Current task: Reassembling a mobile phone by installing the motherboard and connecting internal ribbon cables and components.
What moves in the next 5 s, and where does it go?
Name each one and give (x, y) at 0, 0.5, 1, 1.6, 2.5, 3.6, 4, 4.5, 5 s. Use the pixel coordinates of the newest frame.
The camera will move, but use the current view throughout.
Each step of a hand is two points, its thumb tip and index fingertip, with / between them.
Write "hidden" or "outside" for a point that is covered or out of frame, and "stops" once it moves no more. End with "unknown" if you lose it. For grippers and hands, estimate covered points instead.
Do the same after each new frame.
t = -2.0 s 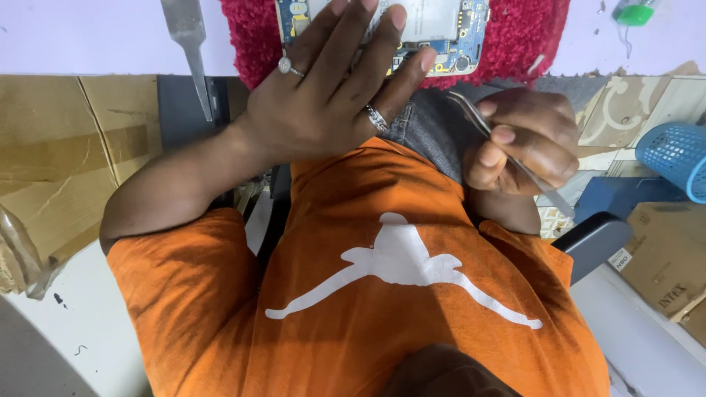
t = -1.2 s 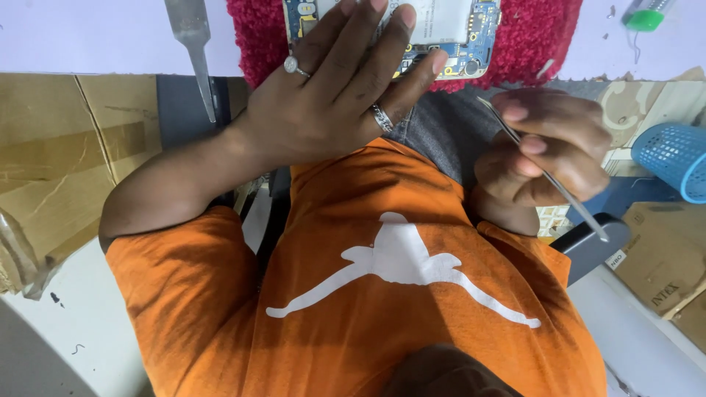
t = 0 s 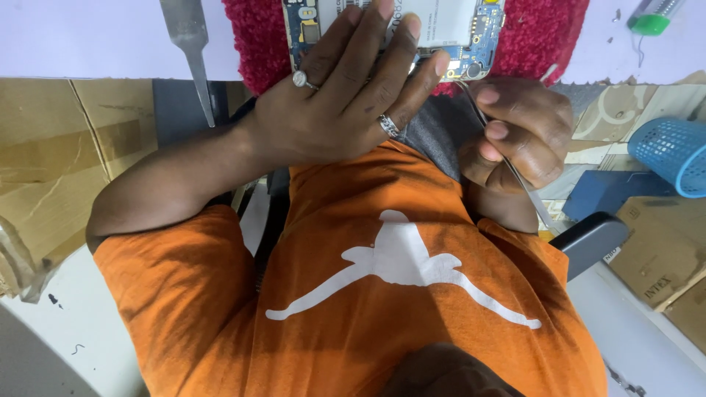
curved metal tweezers: (505, 157) (513, 159) (501, 165) (509, 151) (529, 144) (556, 112) (554, 115) (547, 122) (551, 113)
left hand: (419, 67)/(445, 57) (423, 71)/(444, 61) (422, 78)/(449, 55) (418, 86)/(440, 62) (421, 84)/(443, 68) (422, 81)/(442, 66) (424, 80)/(442, 64) (422, 81)/(435, 68) (420, 75)/(435, 63)
right hand: (496, 145)/(495, 130) (503, 148)/(507, 135) (489, 160)/(507, 144) (501, 142)/(520, 146) (519, 134)/(531, 129) (551, 104)/(555, 96) (546, 101)/(548, 96) (534, 111)/(539, 103) (547, 104)/(552, 94)

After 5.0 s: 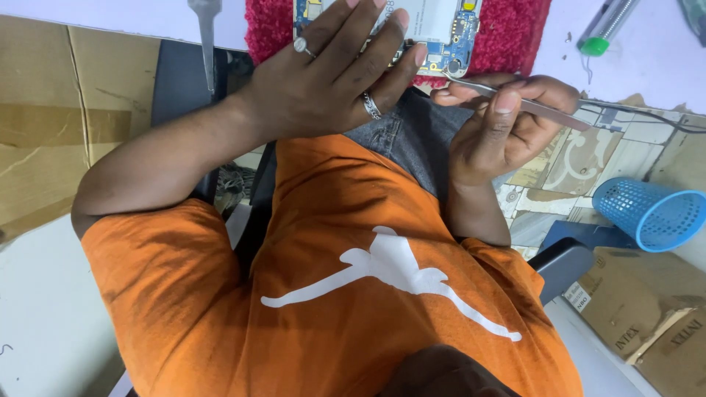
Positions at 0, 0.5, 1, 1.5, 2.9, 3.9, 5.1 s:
opened smartphone with exposed battery and blue motherboard: (387, 24) (388, 27) (389, 27) (390, 27) (386, 9) stops
curved metal tweezers: (516, 103) (523, 119) (511, 132) (502, 126) (477, 141) (461, 138) (468, 136)
left hand: (407, 68)/(420, 51) (405, 67)/(420, 58) (414, 72)/(424, 61) (414, 73)/(424, 59) (396, 64)/(426, 48) stops
right hand: (513, 92)/(516, 88) (517, 115)/(529, 110) (502, 123)/(507, 116) (492, 118)/(498, 110) (464, 156)/(455, 125) (439, 117)/(445, 108) (444, 113)/(450, 103)

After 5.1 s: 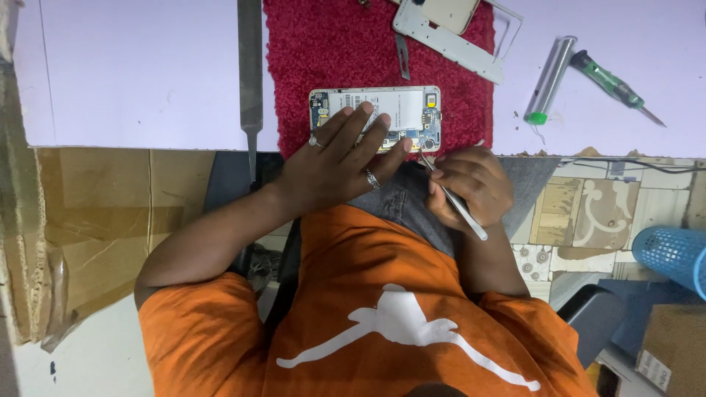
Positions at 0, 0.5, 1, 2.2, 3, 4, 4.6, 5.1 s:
opened smartphone with exposed battery and blue motherboard: (375, 119) (374, 119) (376, 121) (376, 139) (465, 59) (395, 155) (408, 159) (401, 159)
curved metal tweezers: (452, 198) (458, 195) (454, 142) (456, 167) (579, 166) (453, 227) (456, 219) (449, 211)
left hand: (388, 157)/(409, 141) (387, 157)/(410, 139) (391, 153)/(406, 139) (385, 167)/(401, 151) (384, 89)/outside (341, 145)/(397, 100) (363, 158)/(414, 117) (361, 156)/(402, 116)
right hand: (429, 183)/(434, 175) (438, 180)/(447, 176) (407, 155)/(418, 126) (422, 172)/(418, 165) (528, 144)/(535, 141) (406, 219)/(418, 208) (410, 215)/(422, 193) (405, 211)/(418, 186)

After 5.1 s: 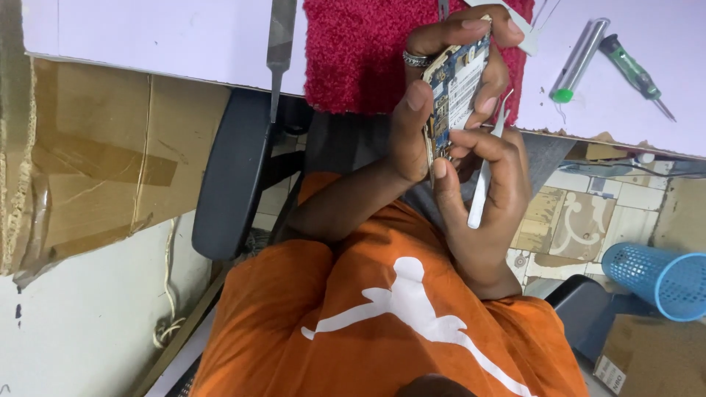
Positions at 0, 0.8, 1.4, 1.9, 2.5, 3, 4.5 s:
opened smartphone with exposed battery and blue motherboard: (455, 97) (450, 101) (450, 97) (505, 127) (505, 128) (473, 123) (443, 70)
curved metal tweezers: (489, 162) (514, 176) (504, 173) (628, 186) (626, 190) (608, 183) (557, 136)
left hand: (419, 84)/(477, 37) (413, 120)/(423, 52) (408, 118)/(416, 47) (465, 167)/(426, 18) (472, 177)/(417, 26) (434, 165)/(406, 102) (453, 134)/(453, 115)
right hand: (443, 160)/(458, 136) (472, 147)/(481, 142) (481, 152)/(478, 140) (515, 189)/(567, 174) (528, 184)/(556, 175) (527, 168)/(543, 163) (533, 135)/(540, 110)

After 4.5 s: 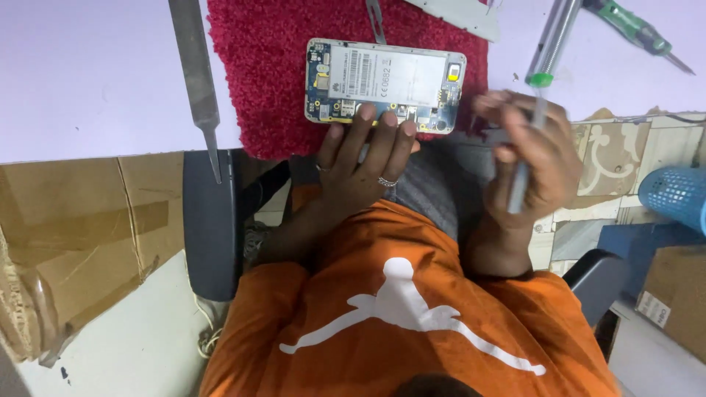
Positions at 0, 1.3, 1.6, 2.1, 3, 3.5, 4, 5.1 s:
opened smartphone with exposed battery and blue motherboard: (384, 86) (379, 72) (379, 72) (379, 72) (378, 75) (376, 81) stops
curved metal tweezers: (527, 149) (402, 191) (429, 191) (362, 159) (365, 156) (373, 156) (372, 155) (379, 164)
left hand: (419, 142)/(411, 127) (347, 186)/(358, 168) (408, 197)/(406, 172) (409, 129)/(390, 106) (412, 130)/(387, 104) (406, 128)/(403, 111) (404, 134)/(407, 111) (415, 147)/(419, 127)
right hand: (499, 150)/(503, 120) (403, 203)/(400, 212) (425, 206)/(436, 181) (430, 116)/(439, 122) (445, 111)/(454, 120) (429, 128)/(452, 112) (436, 117)/(443, 107) (435, 122)/(438, 111)

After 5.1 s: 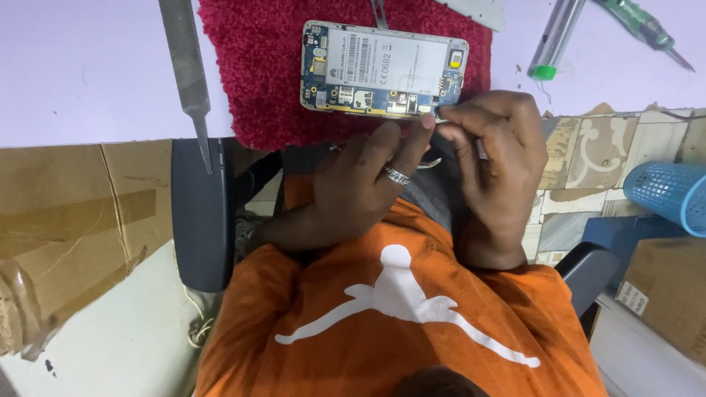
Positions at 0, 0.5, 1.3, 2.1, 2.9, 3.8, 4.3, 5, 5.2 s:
opened smartphone with exposed battery and blue motherboard: (384, 71) (384, 71) (384, 71) (384, 71) (384, 71) (384, 71) (378, 72) (388, 56) (387, 61)
curved metal tweezers: (384, 160) (388, 159) (389, 158) (391, 157) (392, 171) (398, 249) (327, 189) (318, 186) (318, 188)
left hand: (421, 143)/(427, 123) (432, 143)/(420, 129) (414, 134)/(423, 127) (426, 133)/(420, 132) (429, 153)/(426, 134) (437, 236)/(434, 217) (344, 181)/(338, 156) (344, 175)/(338, 159) (337, 179)/(335, 165)
right hand: (445, 118)/(448, 108) (447, 128)/(449, 107) (432, 128)/(447, 113) (444, 125)/(450, 124) (451, 116)/(449, 109) (430, 197)/(431, 190) (402, 116)/(435, 45) (376, 139)/(415, 93) (373, 141)/(411, 104)

